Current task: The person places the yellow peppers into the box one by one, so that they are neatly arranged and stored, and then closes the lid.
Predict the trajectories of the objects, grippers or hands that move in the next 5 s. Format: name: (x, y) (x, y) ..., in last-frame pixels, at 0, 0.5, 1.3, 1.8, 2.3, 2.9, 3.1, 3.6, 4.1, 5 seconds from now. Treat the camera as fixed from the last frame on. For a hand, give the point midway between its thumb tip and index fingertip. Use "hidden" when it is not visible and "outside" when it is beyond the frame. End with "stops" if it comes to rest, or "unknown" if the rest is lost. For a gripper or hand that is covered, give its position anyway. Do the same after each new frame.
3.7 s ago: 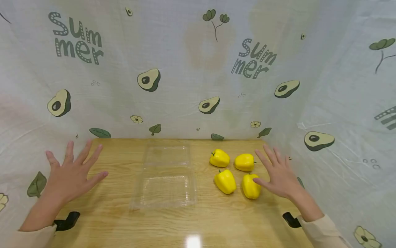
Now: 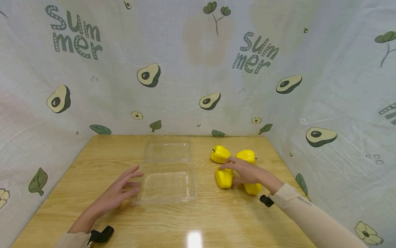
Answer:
yellow bell pepper: (224, 177) (224, 176) (223, 176) (223, 175) (223, 176) (221, 177) (219, 174) (212, 164) (200, 160) (175, 165)
right hand: (228, 179) (226, 178) (223, 176) (223, 177) (224, 177) (223, 179) (220, 176) (212, 168) (198, 162) (172, 167)

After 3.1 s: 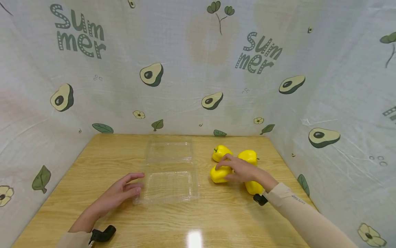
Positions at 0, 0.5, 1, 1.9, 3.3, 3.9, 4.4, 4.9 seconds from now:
yellow bell pepper: (221, 174) (214, 164) (202, 159) (177, 164) (163, 171) (161, 173) stops
right hand: (222, 176) (214, 167) (200, 162) (175, 167) (159, 173) (157, 175) stops

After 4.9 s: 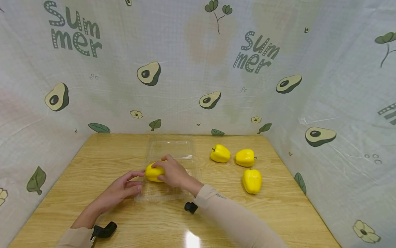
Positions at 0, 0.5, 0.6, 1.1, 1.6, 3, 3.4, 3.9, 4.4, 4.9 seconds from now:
right hand: (153, 175) (160, 172) (163, 170) (192, 169) (219, 172) (255, 188) stops

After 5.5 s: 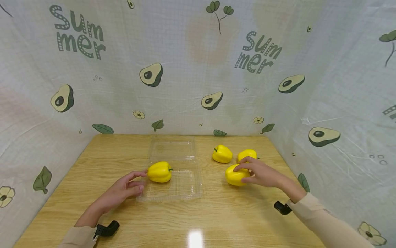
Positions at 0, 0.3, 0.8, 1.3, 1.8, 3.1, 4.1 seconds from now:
yellow bell pepper: (237, 175) (221, 171) (196, 169) (179, 174) (169, 182) (158, 187) (157, 187)
right hand: (240, 179) (223, 175) (197, 173) (179, 178) (167, 184) (156, 192) (156, 193)

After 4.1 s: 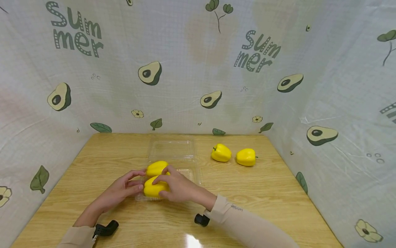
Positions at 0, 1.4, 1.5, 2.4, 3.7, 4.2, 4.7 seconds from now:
right hand: (155, 192) (154, 193) (154, 193) (158, 190) (234, 156) (244, 157) (247, 158)

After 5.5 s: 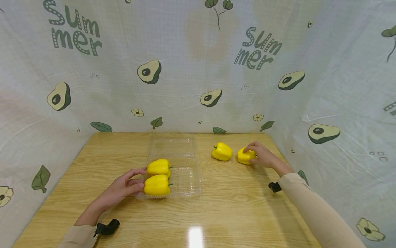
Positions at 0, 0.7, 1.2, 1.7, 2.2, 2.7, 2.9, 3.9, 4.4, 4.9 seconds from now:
yellow bell pepper: (246, 156) (245, 153) (232, 151) (217, 153) (203, 155) (191, 158) (187, 161) (183, 166) stops
right hand: (249, 159) (247, 156) (234, 155) (218, 157) (205, 159) (192, 163) (187, 165) (182, 170) stops

